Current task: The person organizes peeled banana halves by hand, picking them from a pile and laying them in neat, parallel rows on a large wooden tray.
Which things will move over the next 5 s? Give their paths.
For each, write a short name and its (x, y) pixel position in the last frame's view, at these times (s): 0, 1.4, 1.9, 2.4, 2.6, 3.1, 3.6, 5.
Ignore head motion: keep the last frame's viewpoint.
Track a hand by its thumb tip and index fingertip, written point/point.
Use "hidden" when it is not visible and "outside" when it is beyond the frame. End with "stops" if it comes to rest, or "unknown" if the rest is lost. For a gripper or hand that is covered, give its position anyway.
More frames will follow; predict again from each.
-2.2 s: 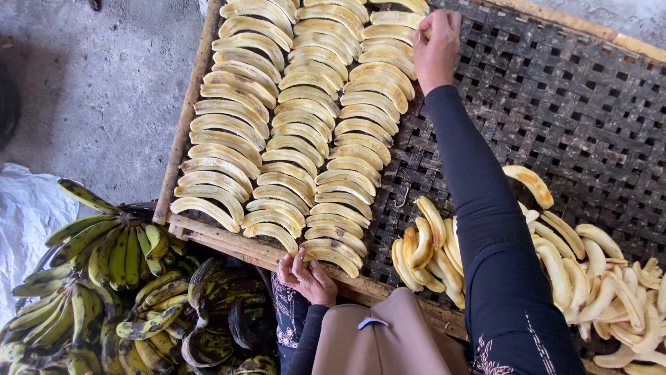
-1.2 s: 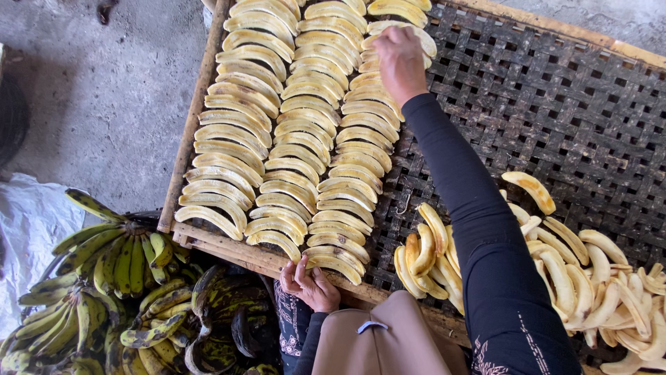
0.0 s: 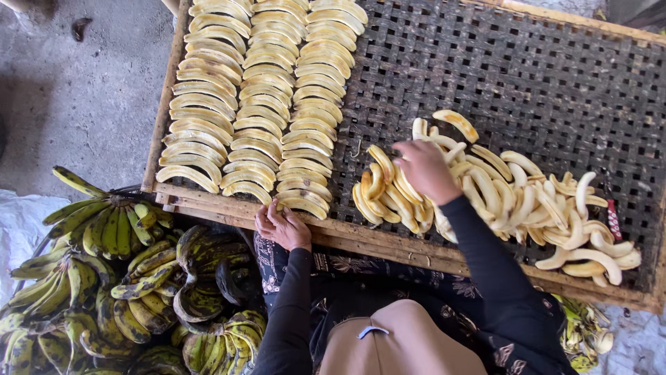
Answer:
yellow split peeled banana: (383, 162) (377, 154) (366, 158) (389, 96) (392, 30) outside outside outside
left hand: (286, 208)/(274, 201) (288, 205)/(276, 198) (289, 205)/(277, 197) (289, 209)/(277, 201) (289, 214)/(275, 207) stops
right hand: (393, 162)/(394, 147) (372, 161)/(380, 147) (360, 167)/(366, 151) (386, 108)/(384, 93) (395, 38)/(392, 23) outside outside (391, 158)/(395, 150)

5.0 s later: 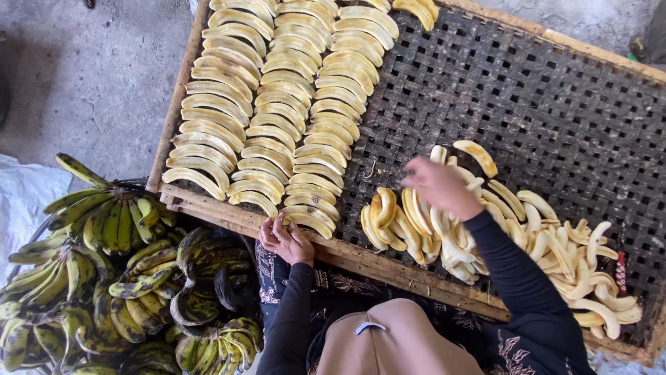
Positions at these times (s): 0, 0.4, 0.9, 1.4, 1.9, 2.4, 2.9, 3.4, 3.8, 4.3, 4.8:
golden split peeled banana: (386, 206) (380, 203) (386, 164) (412, 21) (408, 20) (416, 37) (423, 38) (410, 22) (417, 39) stops
right hand: (405, 182)/(410, 173) (368, 212)/(381, 189) (385, 177)/(386, 163) (413, 31)/(418, 9) (415, 12)/outside (415, 41)/(424, 39) (427, 47)/(436, 42) (400, 35)/(403, 11) (438, 31)/(439, 23) (443, 18)/(441, 14) (436, 24)/(436, 16)

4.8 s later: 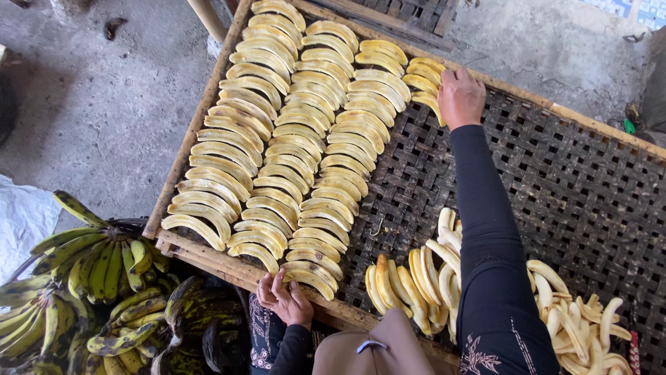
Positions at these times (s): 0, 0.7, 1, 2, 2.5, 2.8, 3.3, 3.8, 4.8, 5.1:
golden split peeled banana: (430, 101) (431, 100) (429, 99) (447, 109) (447, 109) (447, 109) hidden hidden hidden hidden
orange-yellow banana half: (383, 280) (383, 280) (383, 280) (383, 269) (392, 266) (402, 287) (419, 367) (425, 342) (357, 274) (368, 270)
peeled banana half: (373, 290) (373, 290) (373, 290) (373, 290) (373, 290) (373, 290) (381, 272) (378, 268) (324, 315) (323, 315)
left hand: (293, 282)/(280, 271) (294, 282)/(280, 273) (293, 283)/(280, 272) (296, 272)/(283, 262) (298, 271)/(288, 260) (332, 305)/(323, 289) (398, 278)/(368, 253) (384, 273)/(368, 253) (324, 305)/(321, 290) (323, 305)/(321, 291)
right hand: (447, 89)/(447, 81) (434, 114)/(444, 100) (435, 110)/(444, 97) (370, 296)/(375, 278) (390, 281)/(395, 266) (413, 297)/(419, 282) outside/(429, 370) (424, 362)/(430, 340) (355, 285)/(361, 270) (365, 283)/(373, 270)

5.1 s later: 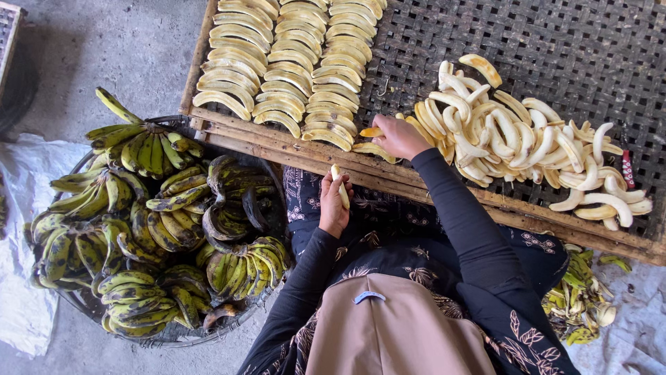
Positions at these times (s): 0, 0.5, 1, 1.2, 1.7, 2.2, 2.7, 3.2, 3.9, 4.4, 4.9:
peeled banana half: (340, 186) (341, 185) (338, 182) (346, 187) (344, 187) (343, 186) (343, 186) (344, 184) (341, 126) stops
yellow banana half: (403, 129) (403, 129) (403, 129) (403, 129) (399, 129) (395, 123) (369, 130) (374, 131) stops
yellow banana half: hidden (416, 128) (416, 128) (416, 128) (416, 128) (416, 128) (416, 128) (416, 128) (413, 113) (373, 113) (373, 114)
left hand: (339, 177)/(335, 169) (339, 176)/(336, 169) (337, 171)/(334, 164) (338, 175)/(347, 168) (332, 174)/(349, 169) (331, 172)/(349, 168) (331, 171)/(349, 168) (332, 170)/(349, 167) (350, 128)/(346, 124) stops
right hand: (373, 142)/(379, 129) (384, 144)/(389, 140) (404, 159)/(408, 149) (401, 152)/(405, 140) (387, 140)/(385, 113) (393, 116)/(393, 110) (361, 127)/(359, 125) (400, 155)/(400, 137) (412, 119)/(414, 118) (373, 113)/(368, 99) (381, 115)/(376, 104)

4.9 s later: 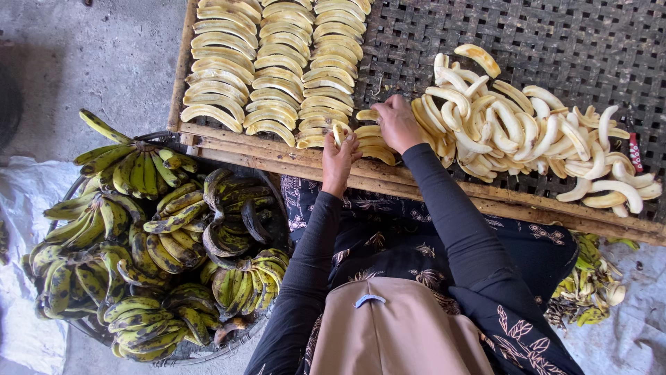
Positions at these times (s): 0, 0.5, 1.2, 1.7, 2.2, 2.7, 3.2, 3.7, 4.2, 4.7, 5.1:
peeled banana half: (339, 132) (339, 132) (384, 105) (394, 106) (396, 91) (394, 100) stops
yellow banana half: hidden hidden (416, 132) (416, 132) (416, 132) (416, 132) (416, 132) (417, 138) (414, 130) (380, 92) (383, 88)
left hand: (349, 137)/(345, 130) (342, 134)/(344, 132) (379, 118)/(381, 96) (390, 117)/(394, 101) (392, 104)/(387, 91) (373, 103)/(373, 99) (389, 115)/(391, 106) (406, 131)/(416, 125) (409, 136)/(415, 123) (375, 98)/(378, 84) (379, 91)/(381, 79)
right hand: (380, 118)/(374, 107) (389, 104)/(385, 99) (565, 229)/(565, 223) (565, 223)/(565, 218) (561, 220)/(561, 217) (557, 220)/(558, 215) (552, 218)/(553, 213) (549, 218)/(552, 212) (546, 216)/(548, 212) stops

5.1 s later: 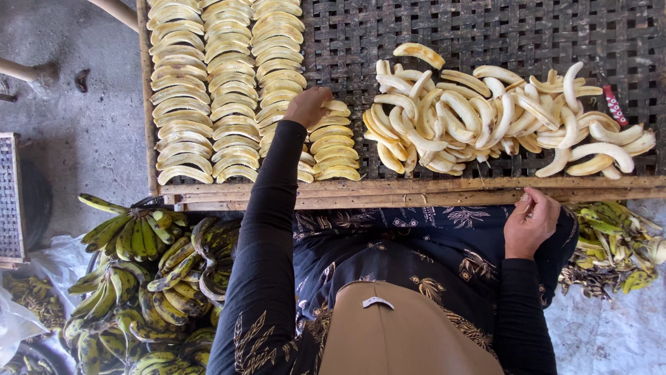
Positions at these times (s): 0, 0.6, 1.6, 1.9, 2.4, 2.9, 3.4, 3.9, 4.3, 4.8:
peeled banana half: (376, 124) (376, 124) (376, 124) (376, 124) (382, 122) (357, 96) (323, 207) (281, 231) (282, 226) (281, 220)
golden banana half: hidden hidden hidden hidden hidden (379, 127) (376, 126) (366, 121) (348, 97) (325, 97)
left hand: (329, 110)/(327, 97) (324, 102)/(322, 94) (377, 141)/(378, 116) (381, 143)/(385, 113) (381, 151)/(389, 116) (364, 99)/(366, 94) (310, 187)/(325, 187) (271, 219)/(290, 218) (273, 213)/(294, 214) (272, 209)/(294, 212)
right hand: (527, 195)/(528, 191) (524, 193)/(526, 188) (523, 192)/(523, 188) (523, 193)/(524, 187) (521, 194)/(522, 188) (522, 194)/(522, 191) (380, 145)/(383, 131) (369, 122)/(370, 110) (343, 108)/(343, 88) (325, 104)/(319, 90)

